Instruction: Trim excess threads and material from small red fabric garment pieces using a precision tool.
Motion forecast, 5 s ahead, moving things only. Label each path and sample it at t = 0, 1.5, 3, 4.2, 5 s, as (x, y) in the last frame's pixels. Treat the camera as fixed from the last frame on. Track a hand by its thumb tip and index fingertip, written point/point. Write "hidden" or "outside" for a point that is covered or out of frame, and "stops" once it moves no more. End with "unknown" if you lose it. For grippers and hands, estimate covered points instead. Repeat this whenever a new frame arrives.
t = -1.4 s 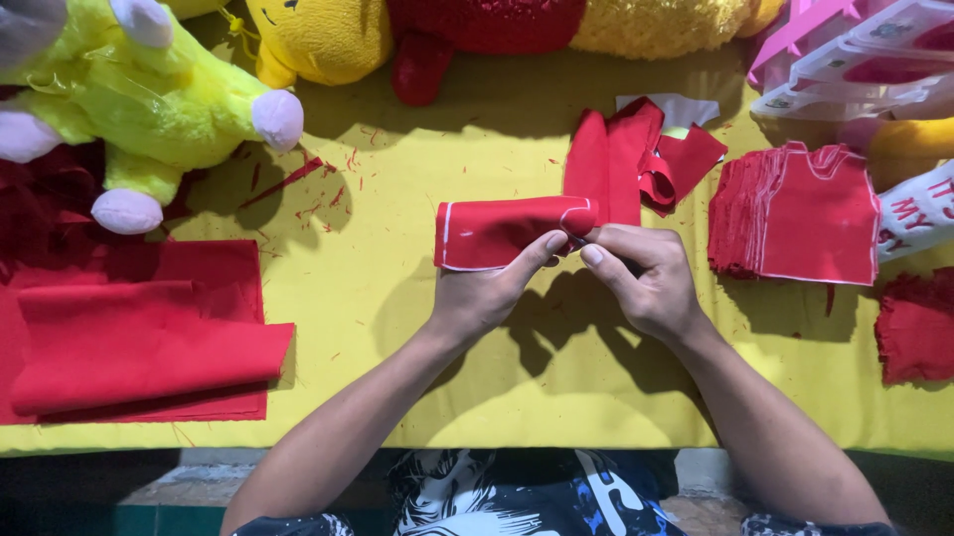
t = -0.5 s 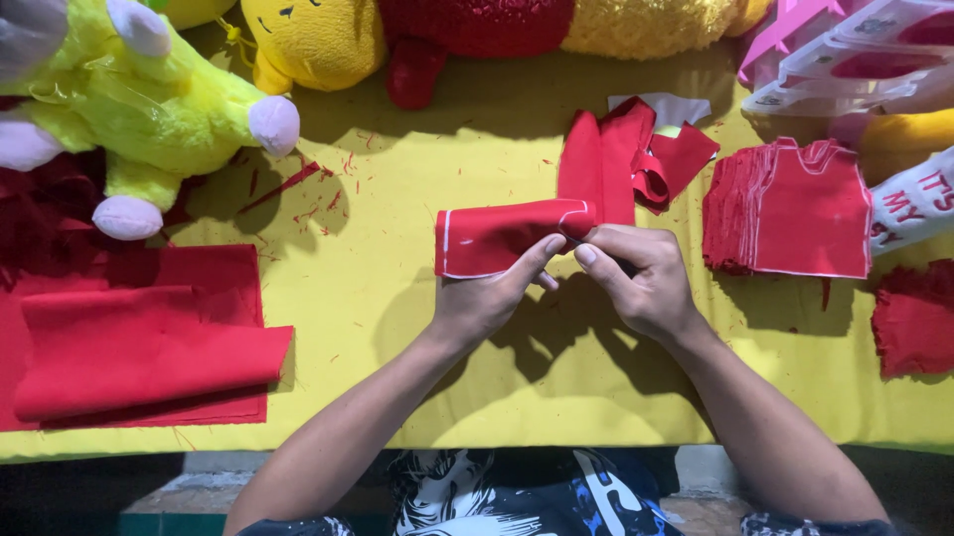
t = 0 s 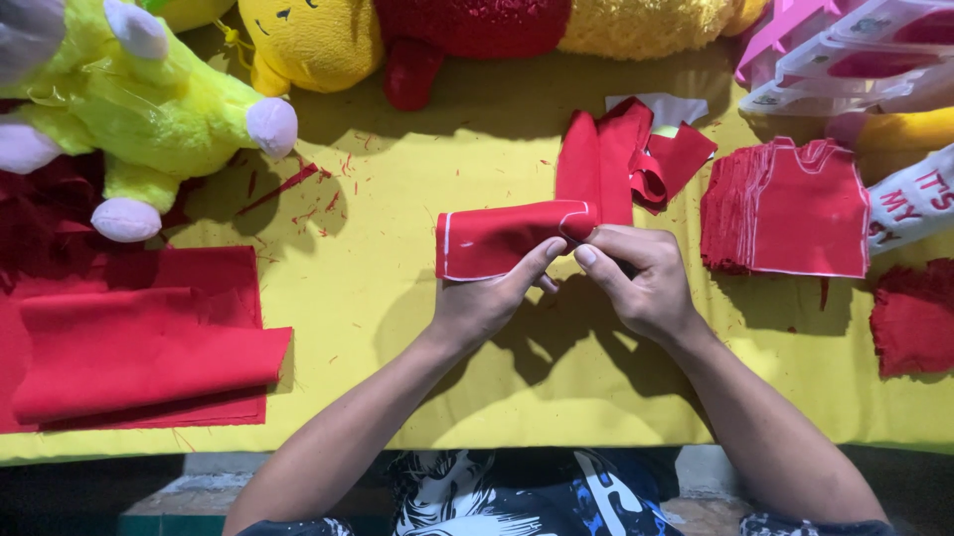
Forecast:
small red garment piece with white outline: (511, 238) (514, 242) (517, 245) (531, 239) (561, 285)
small black thread snips: (587, 249) (588, 249) (592, 249) (610, 259) (642, 246)
left hand: (565, 242)/(560, 253) (561, 238)/(553, 244) (561, 249)/(563, 262) (576, 246)/(577, 244) (513, 283)/(571, 290)
right hand: (581, 245)/(587, 277) (578, 246)/(586, 279) (583, 244)/(589, 279) (575, 267)/(583, 256) (614, 267)/(611, 267)

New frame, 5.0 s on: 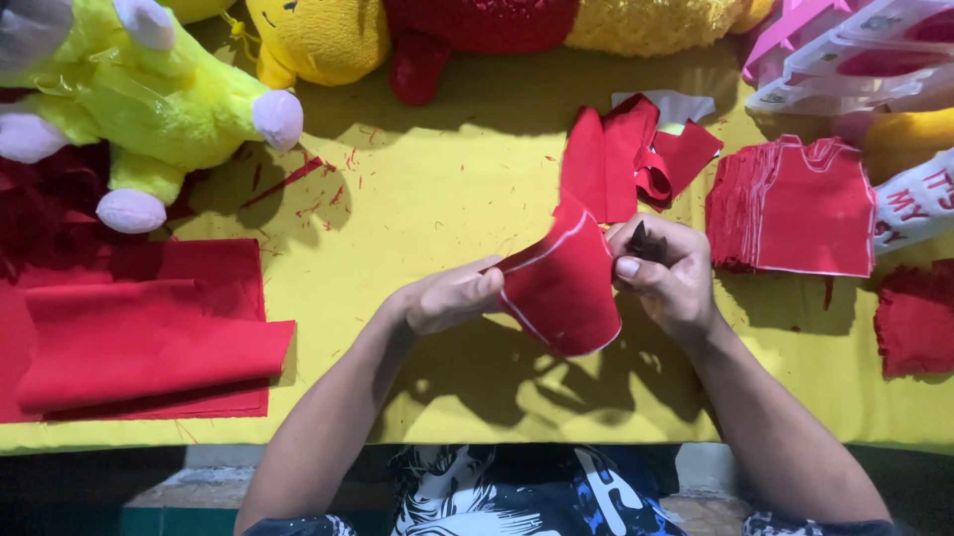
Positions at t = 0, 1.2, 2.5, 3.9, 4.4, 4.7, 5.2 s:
small red garment piece with white outline: (563, 283) (557, 283) (531, 270) (538, 278) (538, 282) (538, 284) (536, 274)
small black thread snips: (645, 244) (626, 238) (583, 253) stops
left hand: (516, 280)/(574, 288) (556, 271)/(532, 232) (537, 235)/(551, 214) (535, 247)/(558, 227) stops
right hand: (617, 265)/(614, 265) (584, 253)/(583, 249) (567, 259)/(565, 225) (573, 252)/(569, 237) stops

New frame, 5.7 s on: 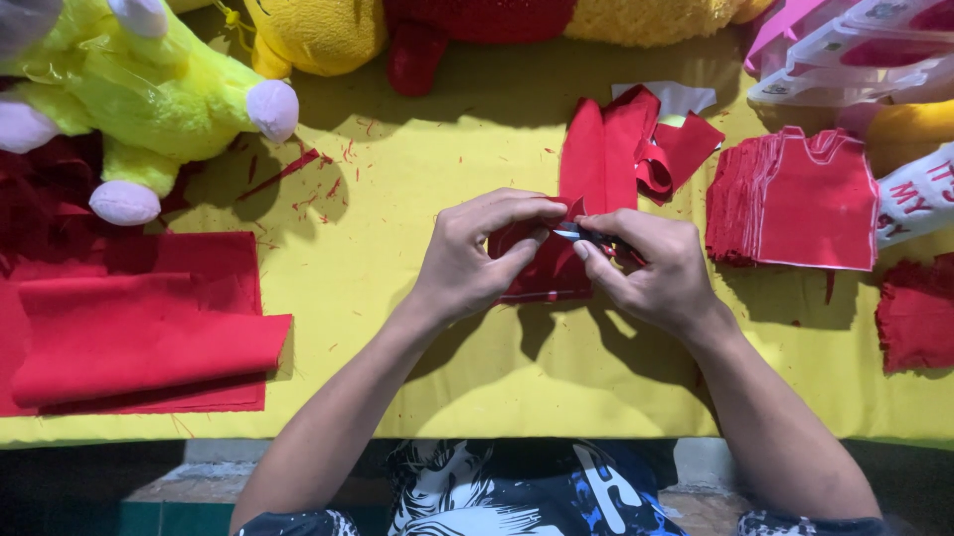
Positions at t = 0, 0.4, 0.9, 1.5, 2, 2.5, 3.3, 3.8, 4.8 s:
left hand: (545, 232)/(564, 209) (552, 237)/(568, 212) (553, 240)/(569, 216) (554, 240)/(571, 218) (556, 240)/(570, 213) (557, 244)/(571, 220) (546, 236)/(563, 223) (533, 238)/(555, 228) (556, 241)/(566, 218)

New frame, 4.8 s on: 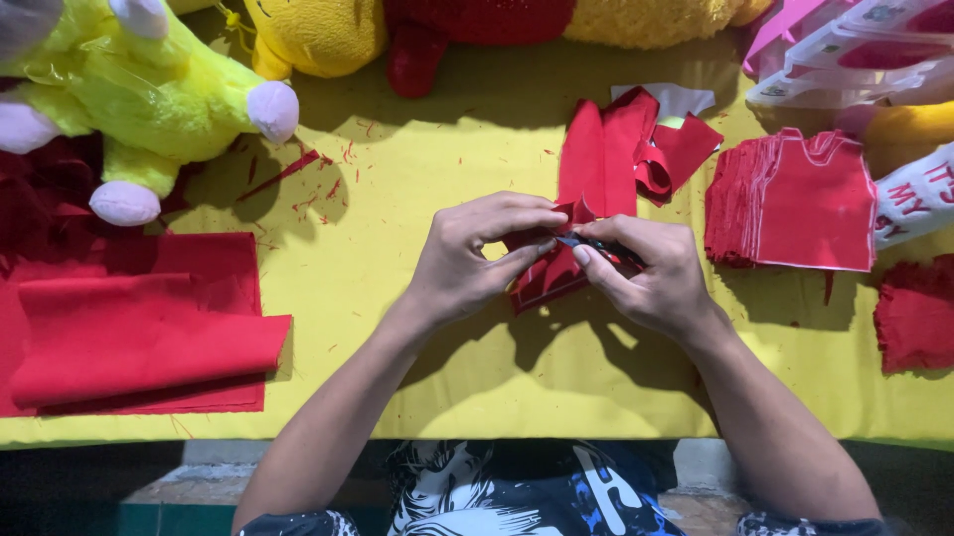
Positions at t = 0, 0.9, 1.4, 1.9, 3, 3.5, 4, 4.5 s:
left hand: (555, 242)/(565, 219) (561, 243)/(568, 221) (564, 245)/(568, 223) (566, 247)/(572, 225) (566, 249)/(571, 226) (566, 250)/(571, 228) stops

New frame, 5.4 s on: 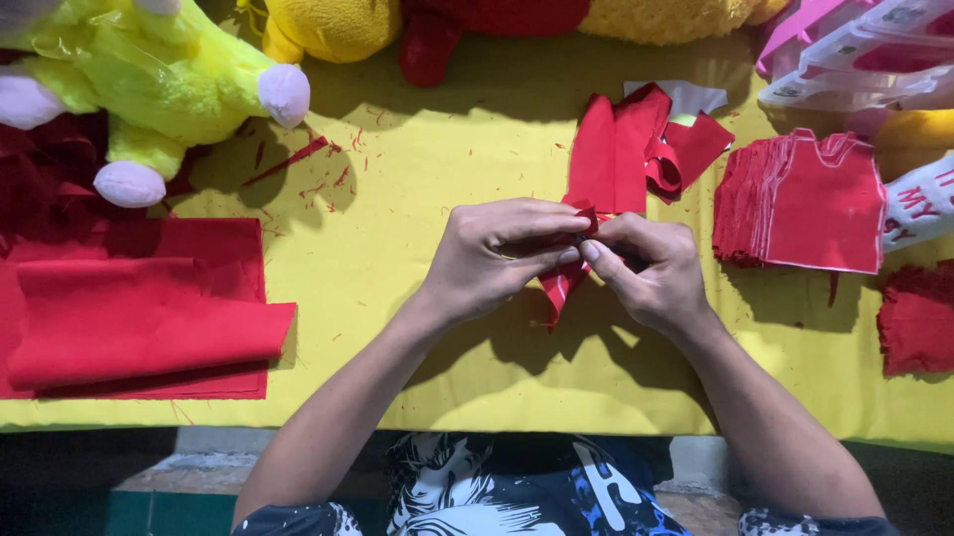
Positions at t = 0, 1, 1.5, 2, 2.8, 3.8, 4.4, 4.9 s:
small red garment piece with white outline: (562, 275) (561, 254) (562, 242) (556, 244) (549, 255) (559, 272) stops
small black thread snips: (608, 249) (634, 218) (653, 212) (628, 229) (598, 250) (602, 237) (609, 240) (610, 242)
left hand: (581, 251)/(587, 224) (568, 242)/(574, 165) (552, 216)/(543, 153) (550, 209)/(553, 176) (556, 217)/(562, 198) (572, 240)/(580, 215) (577, 242)/(585, 217) (579, 244)/(588, 222)
right hand: (586, 240)/(586, 247) (612, 230)/(599, 183) (602, 217)/(610, 205) (586, 247)/(592, 228) (584, 261)/(569, 220) (596, 236)/(583, 225) (599, 234)/(590, 243) (595, 235)/(591, 255)

